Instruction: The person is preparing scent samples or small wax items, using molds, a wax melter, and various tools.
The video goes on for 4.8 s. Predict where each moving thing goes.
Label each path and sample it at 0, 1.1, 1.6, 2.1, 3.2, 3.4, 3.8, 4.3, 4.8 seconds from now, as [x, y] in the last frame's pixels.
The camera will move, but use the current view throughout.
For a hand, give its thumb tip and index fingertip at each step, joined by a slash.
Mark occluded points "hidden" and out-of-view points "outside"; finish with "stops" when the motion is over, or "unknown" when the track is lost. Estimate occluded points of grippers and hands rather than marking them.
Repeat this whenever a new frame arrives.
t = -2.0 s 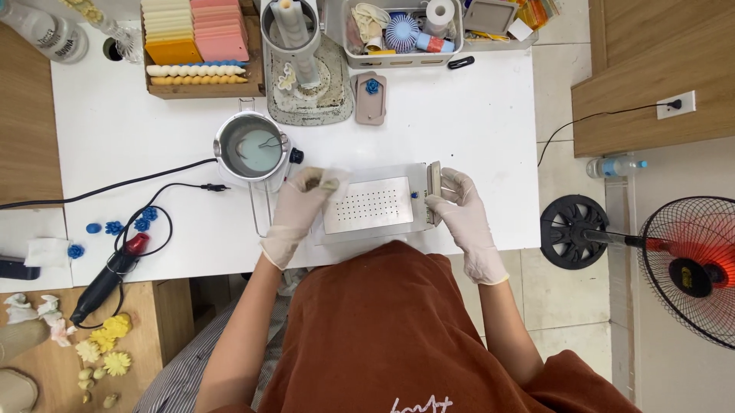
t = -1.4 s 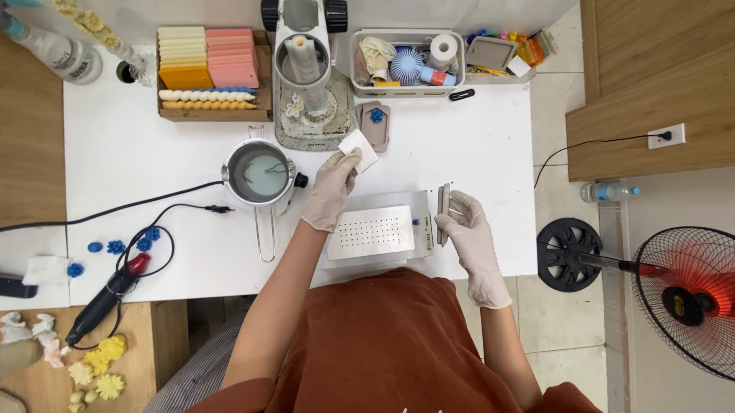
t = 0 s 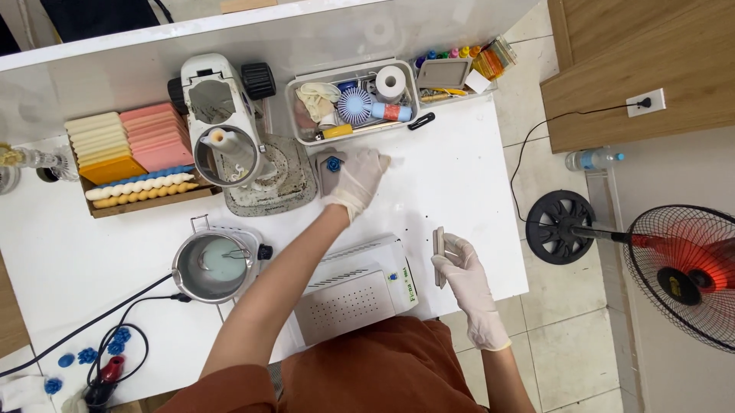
gray rectangular silicone mold: [439, 256] [349, 172] [343, 173] [360, 195] [417, 223] [422, 220] [378, 264] [330, 367] outside
cream wax tablet: hidden hidden hidden hidden hidden hidden [377, 259] [330, 367] outside
folded white tissue: [390, 164] [342, 226] hidden hidden hidden hidden hidden hidden hidden
left hand: [377, 166]/[382, 162] [339, 223]/[323, 206] [338, 222]/[323, 205] [355, 219]/[355, 210] [287, 154]/[292, 156] [293, 155]/[281, 147] [347, 261]/[361, 240] [278, 353]/[323, 311] outside/[301, 396]
right hand: [436, 260]/[446, 238] [344, 171]/[344, 158] [336, 174]/[341, 157] [354, 193]/[356, 180] [420, 218]/[415, 206] [426, 216]/[423, 200] [375, 280]/[374, 231] [351, 343]/[333, 317] [352, 401]/[332, 396]

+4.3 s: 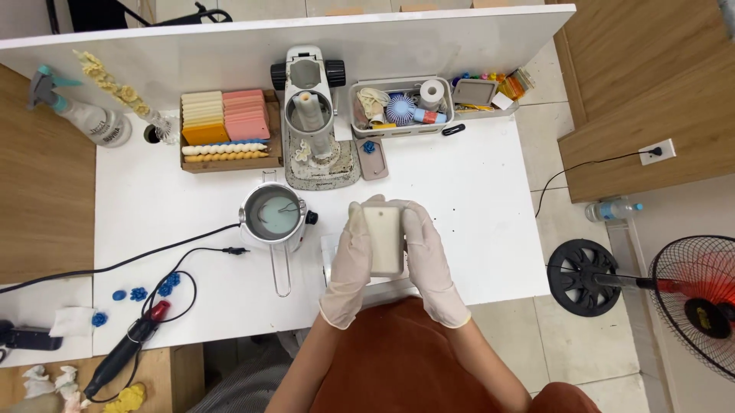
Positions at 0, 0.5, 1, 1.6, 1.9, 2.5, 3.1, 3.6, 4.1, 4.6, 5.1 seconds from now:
gray rectangular silicone mold: [384, 240] [381, 242] [380, 258] [377, 261] [376, 261] [395, 237] [387, 207] [383, 224] [387, 221] [380, 229] [388, 231]
cream wax tablet: [384, 240] [380, 249] [377, 266] [376, 271] [376, 271] [409, 237] [387, 208] [384, 224] [380, 213] [353, 232] [368, 239]
left hand: [352, 208]/[382, 200] [351, 213]/[376, 209] [341, 227]/[370, 224] [345, 241]/[349, 228] [337, 229]/[353, 236] [364, 191]/[396, 187] [330, 203]/[362, 195] [321, 194]/[347, 191] [328, 191]/[364, 188] [321, 199]/[387, 198] [347, 196]/[393, 187]
right hand: [403, 216]/[389, 207] [414, 209]/[395, 221] [411, 213]/[400, 231] [412, 215]/[390, 227] [415, 211]/[393, 224] [416, 173]/[385, 183] [466, 180]/[431, 185] [439, 178]/[424, 201] [430, 176]/[412, 188] [385, 201]/[400, 221] [381, 203]/[401, 218]

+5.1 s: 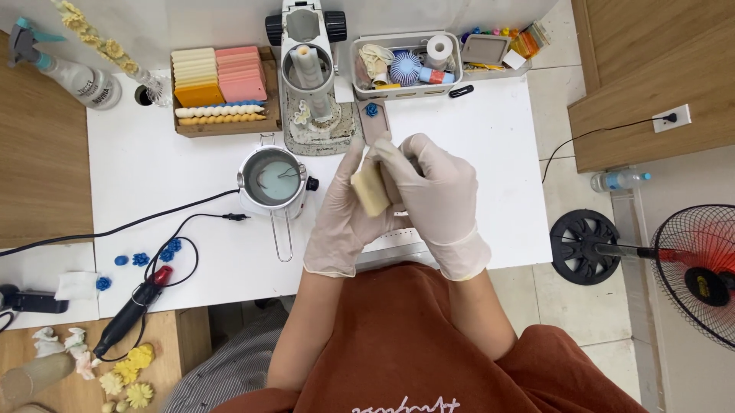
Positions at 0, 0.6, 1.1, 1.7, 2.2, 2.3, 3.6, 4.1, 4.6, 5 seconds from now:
gray rectangular silicone mold: [389, 181] [395, 179] [440, 146] [452, 180] [457, 174] stops
cream wax tablet: [369, 187] [362, 205] [349, 197] [350, 182] [372, 171] [382, 177] [294, 135] [229, 65] [205, 69] [210, 81]
left hand: [346, 142]/[395, 136] [360, 192]/[382, 130] [334, 147]/[388, 135] [333, 137]/[334, 119] [357, 156]/[342, 135] [370, 162]/[361, 143] [230, 94]/[205, 68] [232, 93]/[204, 71] [231, 96]/[203, 73] [213, 84]/[185, 64]
right hand: [383, 144]/[404, 162] [398, 142]/[416, 153] [478, 101]/[483, 123] [475, 178]/[463, 188] [429, 154]/[411, 150] [399, 190]/[384, 174] [285, 138]/[291, 137] [216, 63]/[225, 64] [203, 60]/[203, 51] [220, 68]/[214, 49]

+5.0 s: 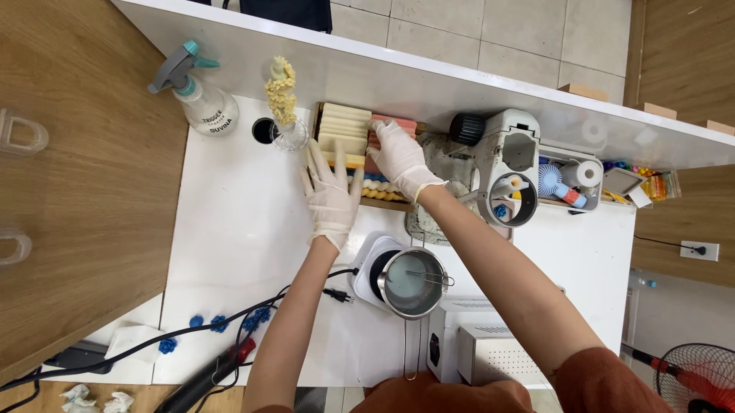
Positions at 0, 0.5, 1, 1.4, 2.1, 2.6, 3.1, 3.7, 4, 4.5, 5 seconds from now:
left hand: [363, 173]/[339, 141] [336, 144]/[316, 119] [341, 163]/[306, 127] [351, 174]/[311, 134] [348, 173]/[312, 127] [357, 174]/[325, 123] [393, 235]/[357, 189] [472, 390]/[428, 358] [470, 400]/[412, 385] [430, 363]/[404, 345] [417, 360]/[401, 334]
right hand: [370, 151]/[369, 126] [361, 151]/[359, 102] [355, 154]/[353, 108] [358, 150]/[354, 113] [361, 146]/[346, 113] [383, 163]/[379, 131] [596, 312]/[588, 289] [625, 364]/[618, 342] [621, 368]/[612, 344] [543, 353]/[528, 333] [445, 289]/[431, 270]

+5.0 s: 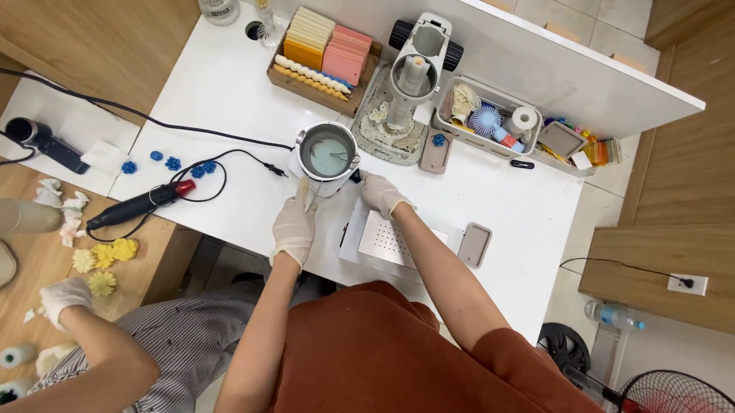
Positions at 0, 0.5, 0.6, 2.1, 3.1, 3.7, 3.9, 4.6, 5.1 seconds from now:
gray rectangular silicone mold: [562, 139] [562, 139] [562, 139] [562, 139] [562, 139] [562, 139] [562, 139] [582, 154] [497, 192]
left hand: [314, 206]/[304, 178] [313, 208]/[303, 179] [314, 209]/[303, 178] [301, 164]/[270, 138] [313, 169]/[287, 142] [295, 199]/[269, 174] [295, 194]/[268, 171] [324, 182]/[300, 154] [344, 175]/[321, 149]
right hand: [367, 185]/[362, 173] [366, 188]/[360, 173] [364, 189]/[360, 175] [439, 210]/[439, 202] [458, 196]/[455, 190] [453, 127]/[453, 122] [555, 138]/[569, 123] [564, 152]/[576, 141] [512, 192]/[514, 194]

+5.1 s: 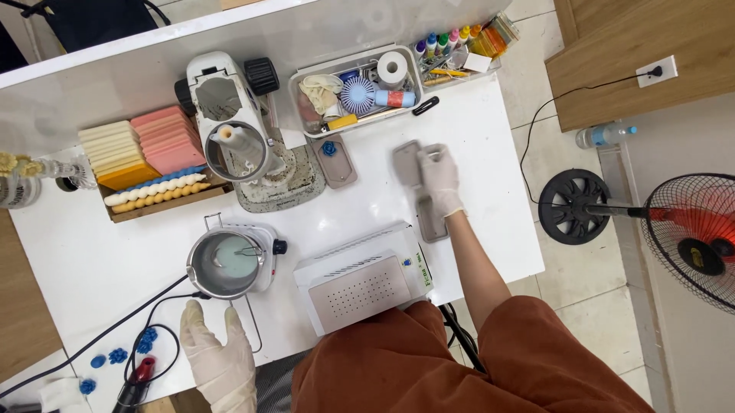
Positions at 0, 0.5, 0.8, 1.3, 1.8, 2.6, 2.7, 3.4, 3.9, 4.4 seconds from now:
gray rectangular silicone mold: [408, 162] [362, 156] stops
small black clip: [425, 106] [425, 106] [425, 106] [425, 106] [427, 112] [437, 123] [437, 123] [437, 123] [439, 105] hidden
left hand: [232, 313]/[191, 305] [234, 313]/[191, 305] [239, 308]/[197, 297] [240, 308]/[200, 297] [222, 327]/[180, 320] [223, 327]/[181, 332] [223, 327]/[193, 335] [209, 346]/[225, 335] [210, 336]/[222, 334] [220, 326]/[229, 324]
right hand: [421, 150]/[426, 148] [378, 154]/[379, 139] [368, 162]/[376, 143] [412, 190]/[414, 178] [407, 144]/[413, 121] [411, 173]/[407, 159] [408, 189]/[405, 178] [422, 157]/[425, 134] [420, 135]/[429, 108] [384, 106]/[378, 85]

